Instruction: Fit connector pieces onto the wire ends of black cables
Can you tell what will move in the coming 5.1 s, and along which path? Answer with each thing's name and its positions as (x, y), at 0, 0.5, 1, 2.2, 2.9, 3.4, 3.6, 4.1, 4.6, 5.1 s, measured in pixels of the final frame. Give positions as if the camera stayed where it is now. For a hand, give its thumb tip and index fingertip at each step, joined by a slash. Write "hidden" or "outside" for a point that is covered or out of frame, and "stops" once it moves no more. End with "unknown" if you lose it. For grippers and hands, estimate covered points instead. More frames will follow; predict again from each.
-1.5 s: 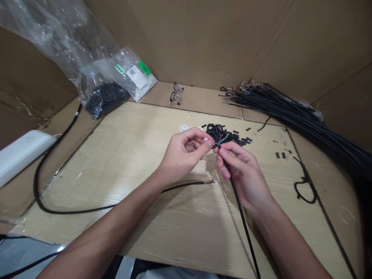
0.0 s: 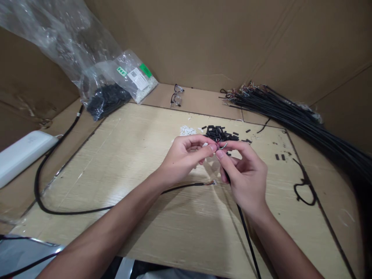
left hand: (225, 149)/(219, 151) (217, 148)/(214, 151) (218, 148)/(218, 146) (215, 140)/(211, 139) (226, 155)/(220, 153) (219, 155)/(213, 157) (219, 154)/(212, 157) (227, 151)/(215, 153) (223, 153)/(214, 157) (225, 154)/(217, 158)
right hand: (215, 150)/(221, 147) (216, 150)/(219, 151) (218, 149)/(219, 150) (222, 147)/(221, 149) (222, 148)/(222, 150) (218, 149)/(220, 155) (218, 148)/(221, 155) (219, 147)/(222, 154) (222, 147)/(224, 153) (226, 145)/(227, 151)

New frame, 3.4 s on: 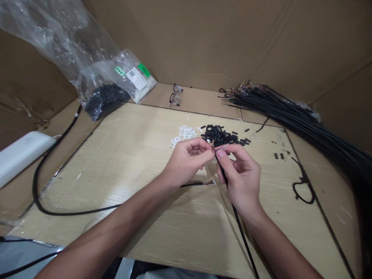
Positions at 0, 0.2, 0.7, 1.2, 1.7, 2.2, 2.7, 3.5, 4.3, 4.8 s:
left hand: (218, 155)/(213, 156) (218, 154)/(211, 157) (226, 151)/(214, 152) (222, 153)/(213, 156) (224, 154)/(216, 158) (219, 152)/(218, 156) (222, 155)/(217, 159) (216, 145)/(215, 142) stops
right hand: (217, 149)/(220, 154) (217, 148)/(221, 155) (218, 146)/(221, 153) (221, 146)/(223, 152) (225, 145)/(226, 150) (221, 146)/(222, 153) (223, 145)/(224, 152) (220, 146)/(220, 152) (219, 147)/(217, 154) (216, 147)/(221, 153)

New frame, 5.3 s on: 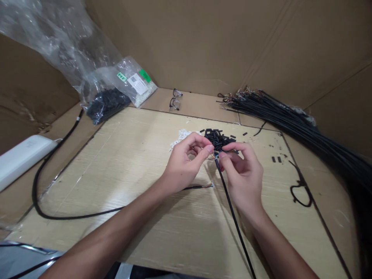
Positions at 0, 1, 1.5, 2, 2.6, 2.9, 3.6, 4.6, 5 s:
left hand: (214, 147)/(211, 149) (215, 150)/(214, 147) (215, 147)/(213, 149) (219, 152)/(215, 156) (215, 152)/(216, 155) (216, 150)/(214, 155) (222, 153)/(213, 160) (218, 151)/(214, 157) (218, 151)/(214, 157)
right hand: (220, 153)/(222, 151) (217, 151)/(218, 153) (217, 153)/(217, 158) (220, 156)/(218, 160) (215, 153)/(216, 157) (216, 153)/(220, 156) (216, 157)/(217, 165) (215, 155)/(217, 157) (219, 154)/(219, 157)

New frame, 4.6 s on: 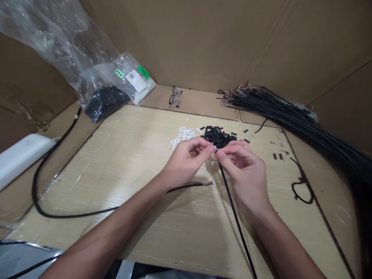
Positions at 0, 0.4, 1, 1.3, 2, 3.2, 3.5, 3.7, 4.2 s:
left hand: (218, 148)/(215, 154) (218, 148)/(214, 154) (224, 149)/(214, 157) (223, 149)/(214, 154) (223, 150)/(216, 153) (217, 149)/(210, 157) (219, 148)/(208, 160) (217, 150)/(207, 160) (213, 150)/(212, 152)

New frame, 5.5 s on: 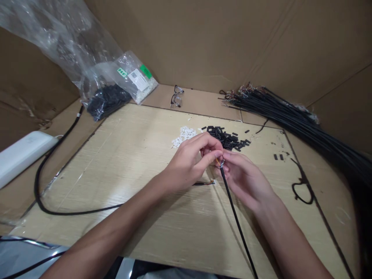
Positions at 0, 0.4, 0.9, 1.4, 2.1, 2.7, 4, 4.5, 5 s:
left hand: (221, 150)/(221, 155) (221, 148)/(219, 153) (222, 148)/(214, 161) (218, 150)/(219, 153) (221, 153)/(220, 159) (221, 149)/(221, 152) (219, 151)/(212, 160) (219, 151)/(209, 161) (218, 149)/(210, 158)

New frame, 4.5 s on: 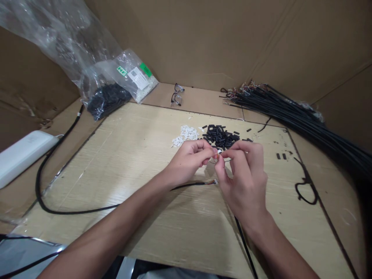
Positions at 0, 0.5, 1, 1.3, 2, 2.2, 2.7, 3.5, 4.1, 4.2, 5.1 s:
left hand: (220, 151)/(210, 161) (219, 148)/(211, 158) (220, 146)/(213, 156) (219, 146)/(212, 156) (217, 147)/(209, 157) (216, 147)/(210, 158) (211, 152)/(206, 159) stops
right hand: (224, 156)/(219, 158) (223, 153)/(219, 155) (219, 150)/(220, 156) (222, 152)/(221, 156) (223, 155)/(221, 156) (223, 155)/(220, 157) (219, 159)/(217, 159) (218, 159)/(216, 159) (218, 158)/(216, 159) (217, 158)/(215, 159) (217, 155)/(215, 159)

